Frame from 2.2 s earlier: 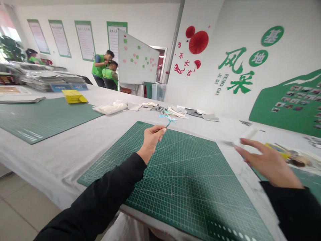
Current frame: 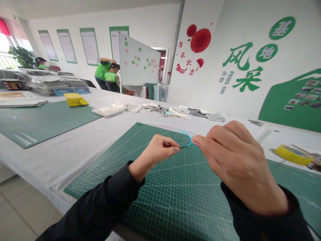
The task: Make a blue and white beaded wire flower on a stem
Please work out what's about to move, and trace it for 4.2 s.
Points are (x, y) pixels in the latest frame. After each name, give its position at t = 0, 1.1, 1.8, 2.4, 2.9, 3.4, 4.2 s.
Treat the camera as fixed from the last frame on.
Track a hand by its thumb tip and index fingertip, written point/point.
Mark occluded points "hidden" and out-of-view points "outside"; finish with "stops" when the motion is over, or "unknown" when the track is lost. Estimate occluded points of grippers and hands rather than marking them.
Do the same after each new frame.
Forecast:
blue and white beaded wire flower: (189, 141) (179, 122) (191, 145) (203, 165) (186, 132) (175, 122) (178, 126)
left hand: (181, 150)/(180, 151) (176, 136)/(174, 137) (179, 156)/(181, 163) (188, 169)/(189, 170) (180, 144)/(177, 145) (172, 134)/(171, 134) (173, 136)/(172, 137)
right hand: (198, 142)/(197, 145) (191, 158)/(199, 177) (188, 151)/(192, 158) (192, 138)/(190, 140) (197, 134)/(195, 135) (197, 139)/(196, 141) (190, 147)/(189, 153)

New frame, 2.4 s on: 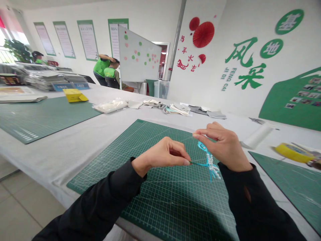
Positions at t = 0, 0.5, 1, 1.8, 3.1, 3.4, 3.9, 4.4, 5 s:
blue and white beaded wire flower: (208, 163) (191, 129) (179, 118) (181, 123) (199, 154) (187, 130) (198, 142) (200, 144) (190, 130)
left hand: (192, 166)/(192, 167) (184, 141)/(181, 142) (175, 131)/(174, 131) (176, 133)/(175, 134) (185, 159)/(186, 159) (180, 143)/(178, 144) (188, 154)/(186, 155) (190, 157)/(187, 160) (183, 142)/(180, 144)
right hand: (196, 135)/(194, 137) (200, 131)/(199, 132) (201, 136)/(200, 138) (195, 144)/(194, 150) (195, 136)/(194, 140) (197, 134)/(196, 135) (182, 137)/(184, 142) (179, 136)/(178, 141) (190, 133)/(190, 136)

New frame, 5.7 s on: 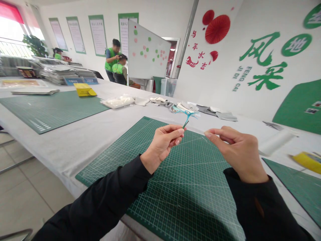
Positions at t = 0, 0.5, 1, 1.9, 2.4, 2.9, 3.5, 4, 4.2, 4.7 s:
blue and white beaded wire flower: (188, 116) (186, 113) (185, 113) (189, 120) (192, 124) (209, 163) (215, 180) (215, 178) (215, 169) (193, 124)
left hand: (186, 131)/(184, 131) (180, 132)/(184, 127) (182, 131)/(184, 126) (187, 133)/(187, 133) (189, 136)/(188, 136) (192, 162)/(194, 164) (195, 177)/(196, 177) (195, 177)/(197, 176) (196, 172)/(197, 171) (187, 136)/(186, 136)
right hand: (207, 133)/(205, 135) (206, 134)/(205, 136) (208, 134)/(206, 135) (210, 136)/(207, 139) (213, 139)/(210, 139) (206, 146)/(206, 152) (198, 147)/(195, 150) (197, 146)/(196, 148) (198, 145)/(198, 146) (203, 139)/(202, 139)

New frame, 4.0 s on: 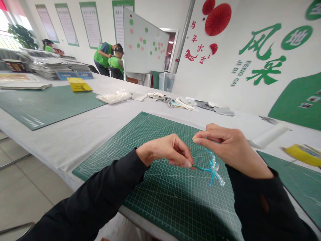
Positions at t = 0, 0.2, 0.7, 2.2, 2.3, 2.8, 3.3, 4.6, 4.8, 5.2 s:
blue and white beaded wire flower: (212, 169) (212, 161) (191, 117) (195, 137) (201, 156) (212, 172) (215, 175) (206, 140) (199, 129) (187, 115)
left hand: (192, 169)/(194, 169) (193, 164)/(194, 164) (184, 130)/(183, 130) (185, 147)/(188, 150) (187, 153)/(190, 156) (192, 171)/(194, 171) (194, 174)/(196, 174) (193, 151)/(190, 150) (190, 140)/(187, 140) (183, 127)/(182, 127)
right hand: (194, 139)/(193, 141) (196, 138)/(195, 140) (201, 132)/(199, 133) (195, 141)/(198, 149) (193, 142)/(198, 150) (194, 141)/(192, 143) (189, 142)/(186, 144) (200, 134)/(199, 134) stops

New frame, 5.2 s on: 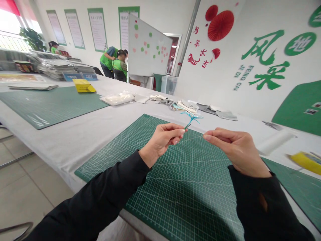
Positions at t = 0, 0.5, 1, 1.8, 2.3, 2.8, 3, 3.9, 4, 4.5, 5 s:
blue and white beaded wire flower: (191, 119) (190, 117) (193, 123) (209, 173) (213, 171) (227, 190) (227, 188) (206, 140) (203, 138) (192, 129) (192, 128)
left hand: (186, 131)/(186, 131) (186, 129)/(185, 130) (187, 133)/(186, 134) (191, 169)/(193, 170) (194, 172)/(195, 171) (204, 193)/(205, 191) (205, 191)/(204, 187) (198, 152)/(194, 152) (197, 150)/(193, 150) (188, 140)/(186, 140) (188, 140)/(186, 140)
right hand: (204, 137)/(203, 137) (200, 139)/(198, 140) (197, 143)/(194, 146) (197, 148)/(198, 154) (194, 146)/(193, 148) (191, 157)/(189, 160) (193, 156)/(192, 159) (204, 141)/(204, 139) (204, 141)/(204, 140) (203, 142)/(202, 142) (201, 143)/(200, 143)

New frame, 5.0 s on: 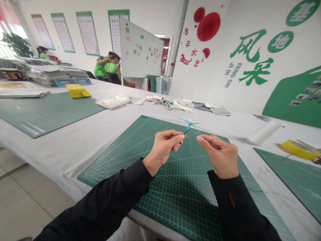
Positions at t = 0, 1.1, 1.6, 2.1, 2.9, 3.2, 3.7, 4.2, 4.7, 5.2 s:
blue and white beaded wire flower: (189, 125) (185, 125) (189, 140) (209, 183) (213, 164) (217, 168) (213, 161) (195, 131) (185, 121) (181, 118)
left hand: (186, 136)/(185, 136) (182, 135)/(182, 134) (181, 150)/(185, 151) (191, 177)/(194, 179) (197, 168)/(197, 168) (199, 173)/(200, 173) (198, 168)/(197, 166) (188, 143)/(186, 142) (181, 133)/(180, 133) (178, 130)/(178, 130)
right hand: (198, 139)/(197, 139) (196, 142)/(193, 144) (194, 142)/(194, 144) (196, 148)/(197, 150) (198, 142)/(199, 144) (195, 141)/(195, 144) (197, 140)/(197, 141) (199, 140)/(201, 142) stops

